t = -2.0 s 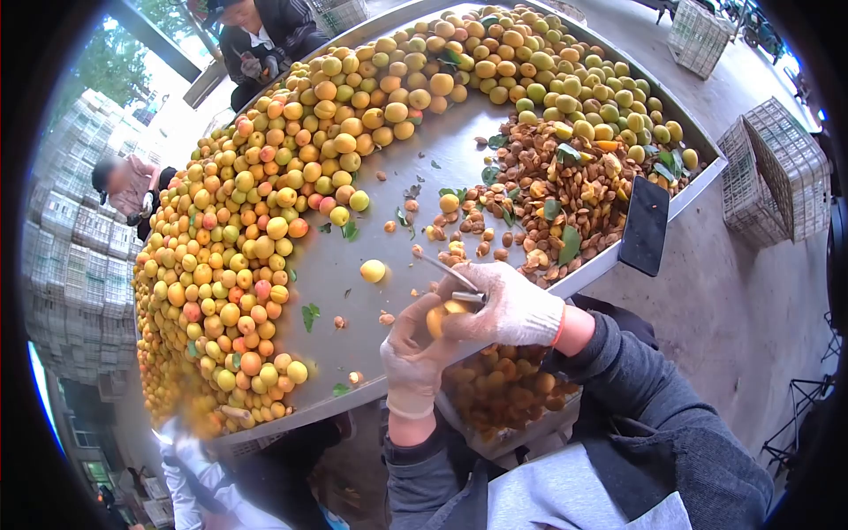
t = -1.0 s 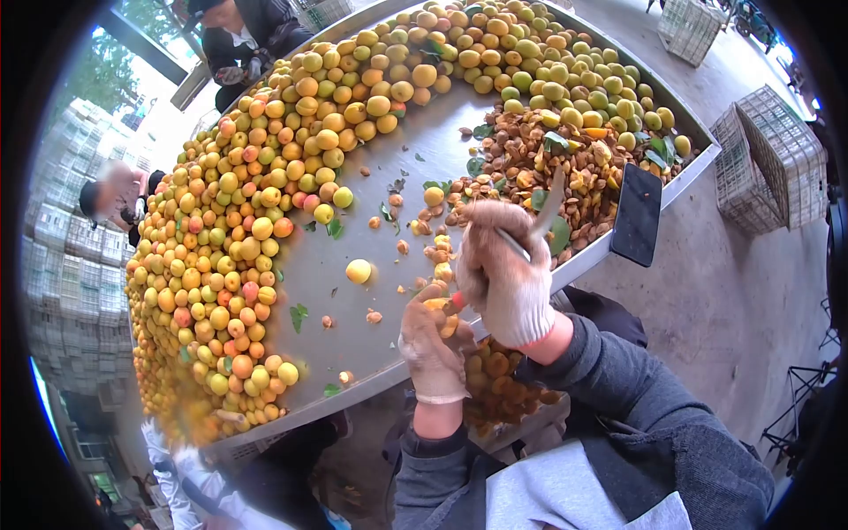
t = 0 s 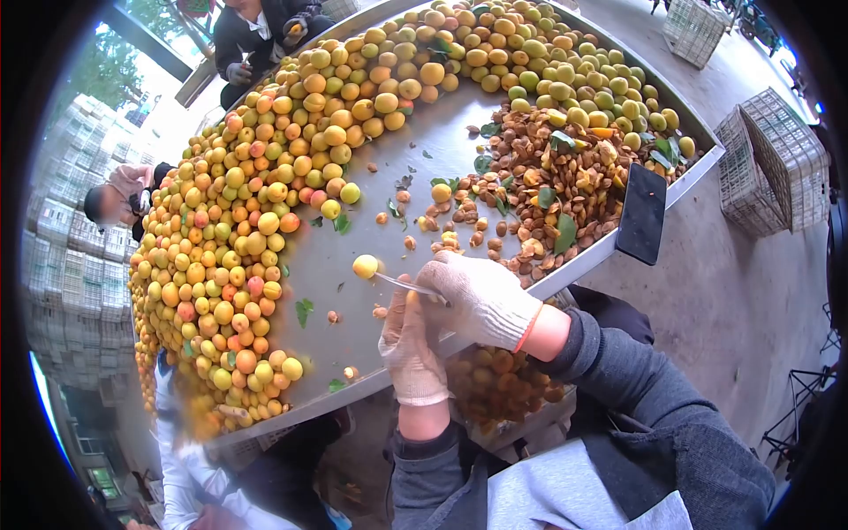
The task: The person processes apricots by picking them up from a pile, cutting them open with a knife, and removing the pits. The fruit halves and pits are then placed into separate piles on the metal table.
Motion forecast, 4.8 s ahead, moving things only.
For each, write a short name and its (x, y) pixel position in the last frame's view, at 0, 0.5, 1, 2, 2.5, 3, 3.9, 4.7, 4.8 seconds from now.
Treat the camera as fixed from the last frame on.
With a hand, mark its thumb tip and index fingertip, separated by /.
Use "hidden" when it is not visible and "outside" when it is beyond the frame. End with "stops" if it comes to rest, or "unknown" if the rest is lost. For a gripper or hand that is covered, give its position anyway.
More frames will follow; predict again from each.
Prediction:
curved knife with red-tipped handle: (424, 291) (473, 248) (495, 234) (446, 320) (444, 321) (440, 332) (442, 335) (442, 285) (442, 295)
cut orange apricot: (435, 327) (471, 355) hidden hidden hidden hidden hidden hidden hidden
yellow apricot: (366, 266) (366, 266) (376, 266) (408, 310) (413, 312) (415, 321) (398, 318) (410, 310) (407, 310)
left hand: (415, 300)/(404, 278) (453, 358)/(445, 319) (384, 275)/(373, 255) (422, 323)/(389, 287) (436, 323)/(398, 290) (441, 333)/(410, 293) (421, 335)/(393, 290) (412, 311)/(398, 288) (406, 312)/(400, 291)
right hand: (434, 305)/(427, 285) (462, 258)/(463, 235) (473, 258)/(459, 251) (431, 332)/(415, 317) (429, 335)/(422, 323) (433, 351)/(426, 352) (439, 360)/(433, 370) (419, 309)/(409, 291) (419, 313)/(411, 294)

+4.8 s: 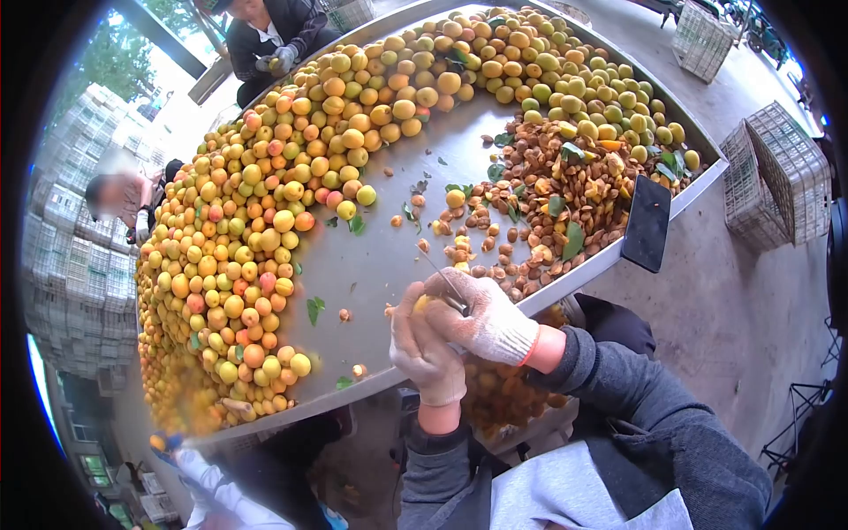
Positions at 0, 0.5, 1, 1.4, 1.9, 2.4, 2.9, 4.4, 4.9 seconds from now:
curved knife with red-tipped handle: (457, 293) (473, 316) (564, 235) (523, 248) (517, 235) (471, 236) (484, 240) (444, 293) (448, 282)
yellow apricot: (423, 306) (395, 311) (456, 317) (469, 326) (465, 334) hidden hidden (399, 319) (432, 299)
left hand: (423, 307)/(417, 288) (363, 309)/(385, 287) (424, 295)/(452, 287) (443, 299)/(467, 299) (482, 325)/(467, 302) (482, 326)/(480, 306) (510, 335)/(479, 302) (367, 306)/(383, 288) (431, 302)/(422, 276)
right hand: (434, 308)/(428, 291) (458, 329)/(444, 314) (508, 226)/(496, 207) (465, 252)/(453, 244) (469, 245)/(456, 228) (441, 267)/(423, 260) (450, 274)/(431, 261) (442, 313)/(438, 297) (451, 295)/(448, 278)

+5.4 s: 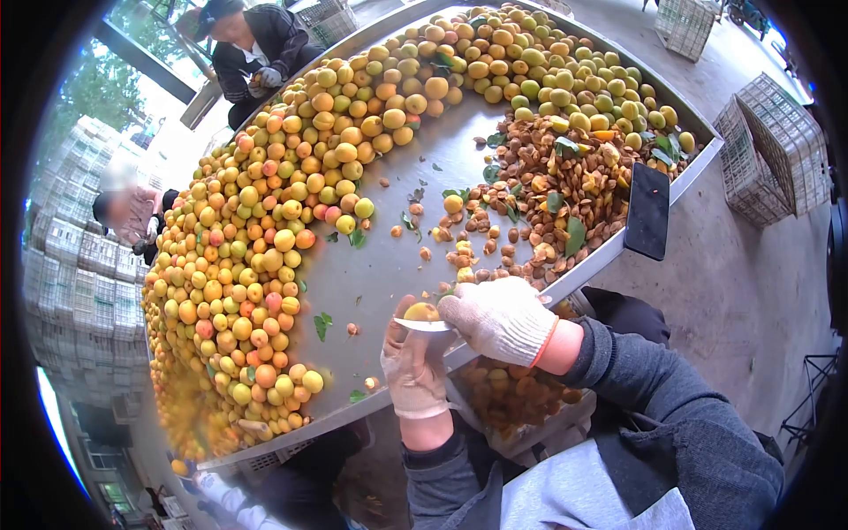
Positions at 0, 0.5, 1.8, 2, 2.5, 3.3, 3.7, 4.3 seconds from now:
curved knife with red-tipped handle: (444, 326) (440, 297) (487, 276) (501, 238) (491, 256) (470, 307) (473, 292) (546, 200)
yellow apricot: (421, 315) (403, 328) (417, 308) (448, 329) hidden hidden hidden hidden
yellow-green apricot: (313, 382) (313, 382) (313, 382) (313, 382) (309, 380) (407, 313) (386, 309) (486, 124)
left hand: (423, 325)/(410, 302) (400, 336)/(396, 315) (420, 315)/(409, 298) (441, 335)/(433, 308) (326, 370)/(309, 359) (403, 326)/(378, 286) (374, 324)/(371, 298) (386, 181)/(393, 177)
right hand: (464, 324)/(459, 317) (454, 303)/(443, 295) (470, 287)/(469, 276) (486, 252)/(476, 225) (463, 260)/(454, 265) (457, 332)/(449, 322) (458, 320)/(448, 314) (507, 223)/(494, 215)

